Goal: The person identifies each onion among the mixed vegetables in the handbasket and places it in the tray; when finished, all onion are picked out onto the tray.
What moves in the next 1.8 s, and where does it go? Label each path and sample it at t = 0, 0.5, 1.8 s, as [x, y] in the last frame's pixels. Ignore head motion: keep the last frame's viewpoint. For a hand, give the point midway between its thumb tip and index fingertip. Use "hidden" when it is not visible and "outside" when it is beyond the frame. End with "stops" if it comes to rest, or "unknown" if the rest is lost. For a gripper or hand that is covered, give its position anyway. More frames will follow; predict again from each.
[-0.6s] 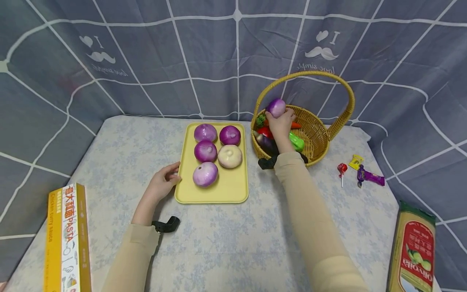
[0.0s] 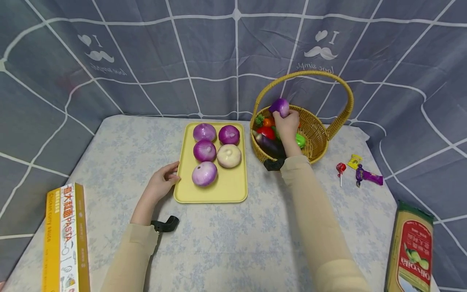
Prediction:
dark purple onion: [280, 108] [279, 117] [231, 175]
right hand: [279, 112] [282, 120] [235, 175]

